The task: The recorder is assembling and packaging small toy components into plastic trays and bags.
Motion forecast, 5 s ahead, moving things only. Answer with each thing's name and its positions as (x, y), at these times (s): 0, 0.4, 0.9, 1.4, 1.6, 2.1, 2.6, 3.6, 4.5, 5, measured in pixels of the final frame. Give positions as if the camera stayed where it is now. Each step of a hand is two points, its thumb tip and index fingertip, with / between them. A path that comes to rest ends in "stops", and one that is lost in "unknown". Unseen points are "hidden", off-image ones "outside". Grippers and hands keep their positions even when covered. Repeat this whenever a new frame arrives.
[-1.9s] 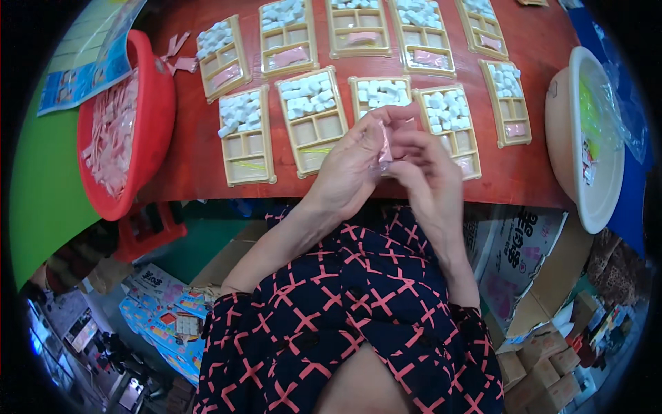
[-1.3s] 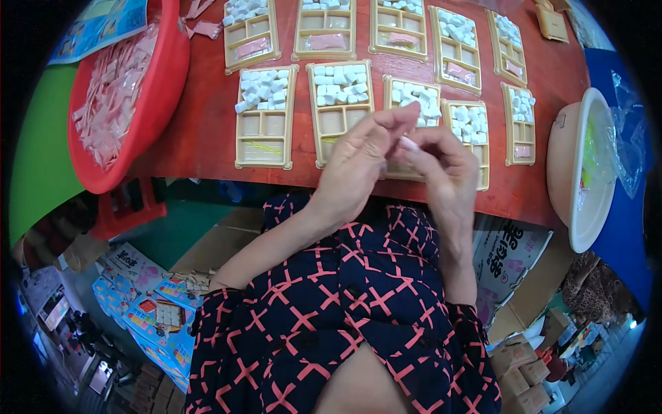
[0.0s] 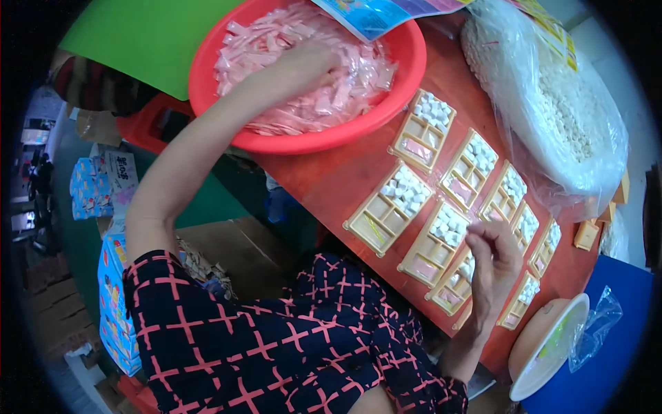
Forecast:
small pink packet: hidden (391, 85) (380, 226) (373, 222) (380, 224) stops
bunch of strawberry sachets: hidden hidden hidden hidden hidden hidden hidden (530, 352) (531, 298) (488, 230)
strawberry sachet: hidden hidden hidden hidden hidden hidden hidden hidden (539, 360) (538, 258)
left hand: (332, 79)/(330, 70) (377, 102)/(379, 89) (352, 202)/(357, 188) (367, 191)/(373, 181) (357, 183)/(363, 173) (434, 218)/(439, 216) (445, 227)/(455, 223) (516, 349)/(521, 347) (542, 302)/(545, 291) (497, 222)/(503, 215)
right hand: (473, 238)/(473, 235) (445, 183)/(446, 156) (391, 231)/(392, 226) (390, 235)/(389, 233) (407, 235)/(412, 235) (498, 316)/(508, 310) (501, 326)/(515, 324) (518, 364)/(522, 357) (536, 358)/(541, 353) (542, 260)/(544, 255)

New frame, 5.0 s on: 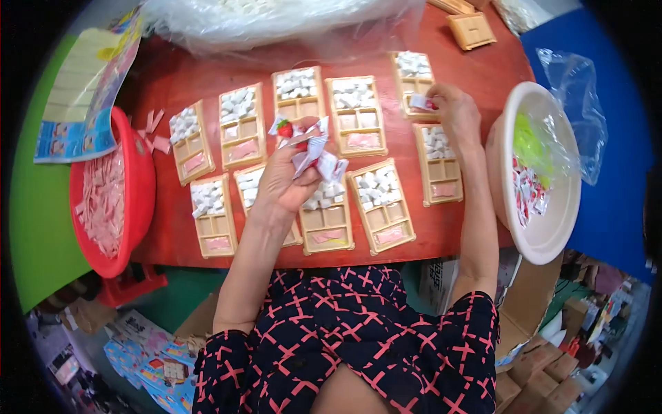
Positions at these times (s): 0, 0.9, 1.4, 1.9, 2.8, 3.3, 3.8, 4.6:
bunch of strawberry sachets: (308, 148) (278, 159) (281, 151) (245, 163) (241, 175) (264, 170) (264, 175) (246, 171)
strawberry sachet: (423, 102) (415, 95) (403, 99) (386, 104) (411, 100) (420, 99) (426, 100) (414, 96)
strawberry sachet: hidden hidden hidden (314, 154) (297, 132) stops
left hand: (304, 134)/(311, 119) (276, 140)/(281, 129) (284, 137)/(282, 125) (246, 150)/(242, 137) (232, 163)/(233, 149) (256, 157)/(259, 141) (259, 163)/(261, 146) (239, 159)/(234, 148)
right hand: (438, 98)/(435, 91) (433, 97)/(433, 91) (396, 117)/(390, 101) (326, 156)/(318, 142) (391, 106)/(391, 99) (431, 101)/(428, 93) (435, 90)/(435, 89) (350, 136)/(341, 125)

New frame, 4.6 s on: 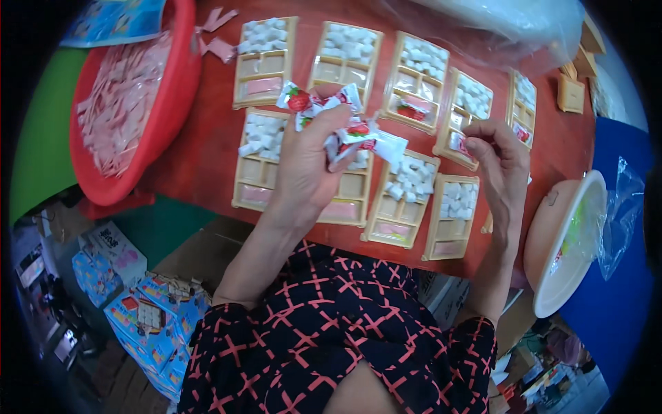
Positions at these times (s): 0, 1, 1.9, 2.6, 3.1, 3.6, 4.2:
bunch of strawberry sachets: (341, 126) (249, 141) (197, 203) (218, 231) (274, 252) (281, 241) (311, 229)
strawberry sachet: hidden (270, 112) (263, 83) stops
strawberry sachet: hidden hidden (303, 208) (256, 203) (257, 193) stops
left hand: (342, 109)/(334, 92) (257, 138)/(261, 117) (202, 192)/(201, 172) (225, 224)/(224, 205) (285, 255)/(297, 232) (293, 236)/(302, 217) (326, 228)/(330, 193)
right hand: (463, 144)/(460, 128) (296, 99)/(296, 93) (324, 244)/(302, 231) (276, 192)/(272, 192) (276, 231)/(263, 219) (368, 204)/(354, 196) (337, 226)/(327, 204)

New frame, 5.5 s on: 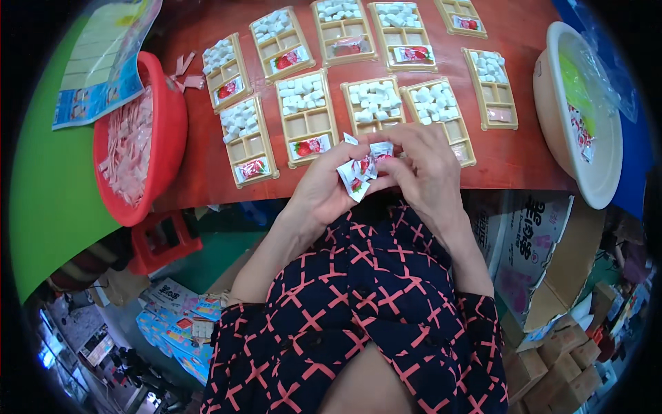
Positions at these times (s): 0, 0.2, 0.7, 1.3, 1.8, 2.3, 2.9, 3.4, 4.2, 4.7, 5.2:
bunch of strawberry sachets: (358, 172) (369, 177) (388, 161) (403, 157) (407, 158) (512, 108) hidden hidden hidden hidden hidden
strawberry sachet: (382, 152) (410, 151) (466, 152) (466, 152) (466, 152) (466, 152) (466, 152) (466, 152) hidden hidden hidden
strawberry sachet: hidden hidden hidden (434, 157) (497, 129) hidden hidden hidden (499, 114) stops
left hand: (359, 141)/(378, 134) (373, 152)/(394, 141) (393, 135)/(420, 124) (409, 120)/(432, 116) (410, 120)/(434, 125) (528, 70)/(539, 87) (589, 121)/(573, 131) (110, 114)/(105, 104) (146, 161)/(124, 148) (133, 154)/(129, 137) (127, 50)/(123, 43)
right hand: (394, 156)/(388, 138) (423, 169)/(424, 161) (426, 169)/(425, 149) (437, 152)/(439, 130) (503, 131)/(498, 125) (512, 125)/(514, 121) (533, 172)/(533, 169) (406, 70)/(396, 57) (225, 32)/(213, 19) (126, 19)/(133, 14) unknown

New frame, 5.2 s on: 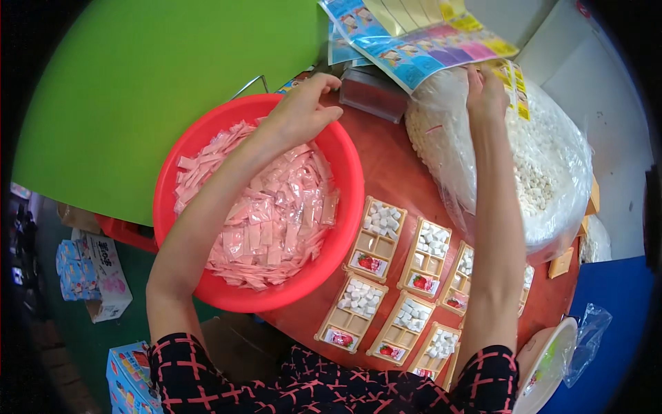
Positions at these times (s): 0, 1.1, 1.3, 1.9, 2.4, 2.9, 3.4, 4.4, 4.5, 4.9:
colorful printed packaging sheet: (416, 36) (402, 43) stops
stack of clear plastic lids: (372, 93) (376, 111) (389, 102) (496, 273) (439, 211) (466, 248) (455, 185) (475, 207) (484, 223) (468, 305)
thin stack of clear plastic lids: hidden hidden hidden hidden hidden (400, 208) (394, 137) (384, 137) (386, 138) (395, 142)
left hand: (339, 109)/(338, 87) (359, 107)/(347, 93) (403, 99)/(346, 79) (484, 275)/(462, 148) (404, 205)/(398, 183) (408, 234)/(392, 240) (353, 94)/(351, 96) (369, 141)/(387, 125) (420, 165)/(418, 157) (463, 293)/(458, 286)
right hand: (478, 66)/(479, 64) (392, 117)/(406, 106) (394, 128)/(418, 108) (454, 304)/(452, 217) (394, 238)/(420, 168) (443, 268)/(411, 187) (440, 175)/(425, 170) (467, 222)/(449, 193) (479, 240)/(456, 202) (483, 347)/(428, 265)

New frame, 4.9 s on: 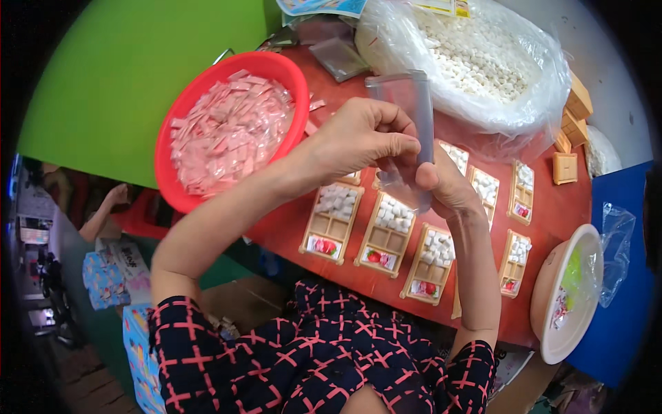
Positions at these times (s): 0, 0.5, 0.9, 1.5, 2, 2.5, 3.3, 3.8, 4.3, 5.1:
stack of clear plastic lids: (403, 137) (443, 196) (420, 198) (471, 238) (469, 238) (467, 239) (472, 245) (479, 271) (464, 237) (445, 244)
clear plastic lid: hidden hidden (384, 196) (330, 211) (320, 211) (339, 215) stops
left hand: (414, 147)/(412, 147) (446, 201)/(444, 205) (395, 216)/(381, 188) (329, 223)/(311, 176) (324, 221)/(305, 178) (329, 216)/(334, 185) (346, 214)/(342, 178) (423, 110)/(427, 102) (453, 251)/(452, 247) (442, 249)/(441, 252)
right hand: (438, 178)/(380, 138) (477, 242)/(418, 187) (389, 242)/(424, 189) (455, 261)/(471, 221) (456, 264)/(469, 225) (451, 264)/(463, 228) (458, 279)/(474, 230) (457, 301)/(470, 257) (442, 279)/(448, 224) (457, 276)/(431, 237)

